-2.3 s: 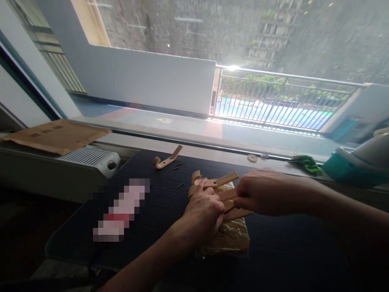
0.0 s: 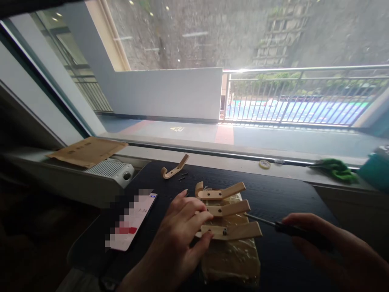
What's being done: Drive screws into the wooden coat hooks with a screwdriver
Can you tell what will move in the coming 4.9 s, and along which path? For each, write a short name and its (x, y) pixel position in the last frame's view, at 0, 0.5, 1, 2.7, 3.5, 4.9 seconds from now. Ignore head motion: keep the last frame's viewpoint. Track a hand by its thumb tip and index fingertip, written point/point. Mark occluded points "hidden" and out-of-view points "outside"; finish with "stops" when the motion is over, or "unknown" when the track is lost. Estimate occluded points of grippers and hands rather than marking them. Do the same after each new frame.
black-handled screwdriver: (287, 230) (246, 220) (261, 196) (224, 188) stops
left hand: (205, 229)/(215, 222) (227, 246)/(227, 231) (229, 255)/(229, 256) (217, 204)/(214, 207) stops
right hand: (290, 241)/(284, 224) (238, 204)/(247, 210) (262, 184)/(263, 187) (222, 183)/(221, 180) (221, 184)/(215, 172) (220, 182)/(214, 171)

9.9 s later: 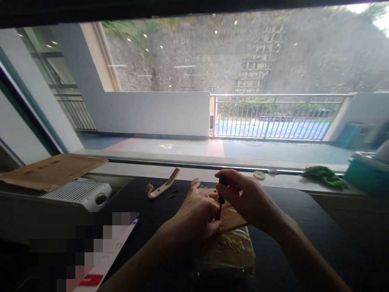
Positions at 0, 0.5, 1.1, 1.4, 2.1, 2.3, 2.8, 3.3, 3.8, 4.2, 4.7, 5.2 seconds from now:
right hand: (219, 188)/(214, 178) (220, 188)/(215, 178) (220, 190)/(215, 180) (222, 191)/(213, 180) (221, 187)/(219, 183) (220, 191)/(218, 187) (213, 186)/(219, 189) (212, 187)/(220, 191) (216, 187)/(220, 190) (218, 188)/(218, 187) stops

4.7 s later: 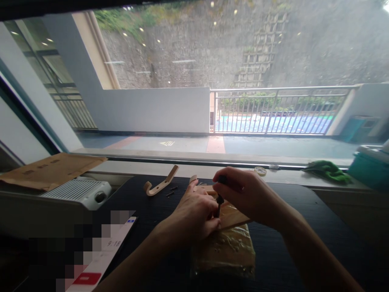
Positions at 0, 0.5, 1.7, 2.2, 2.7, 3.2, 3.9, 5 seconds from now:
right hand: (216, 187)/(214, 186) (216, 186)/(215, 185) (217, 186)/(215, 186) (217, 184)/(216, 181) (218, 184)/(219, 183) (215, 186)/(218, 188) (216, 190)/(216, 186) (213, 189)/(222, 190)

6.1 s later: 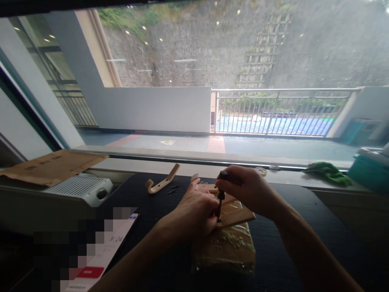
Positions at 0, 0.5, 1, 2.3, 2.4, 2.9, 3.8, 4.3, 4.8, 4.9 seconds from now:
left hand: (217, 216)/(214, 224) (216, 215)/(214, 224) (219, 223)/(214, 228) stops

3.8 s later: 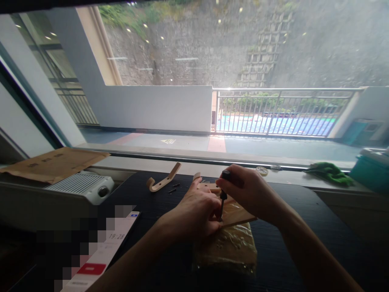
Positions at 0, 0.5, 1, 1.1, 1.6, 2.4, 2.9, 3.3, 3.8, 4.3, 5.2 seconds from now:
right hand: (219, 183)/(225, 187) (219, 182)/(225, 185) (220, 185)/(221, 188) (220, 185)/(223, 188) (222, 187)/(222, 186) (221, 185)/(227, 190) (222, 185)/(223, 186) (219, 185)/(231, 190) (221, 185)/(228, 190) (221, 185)/(226, 189) (216, 200)/(228, 204)

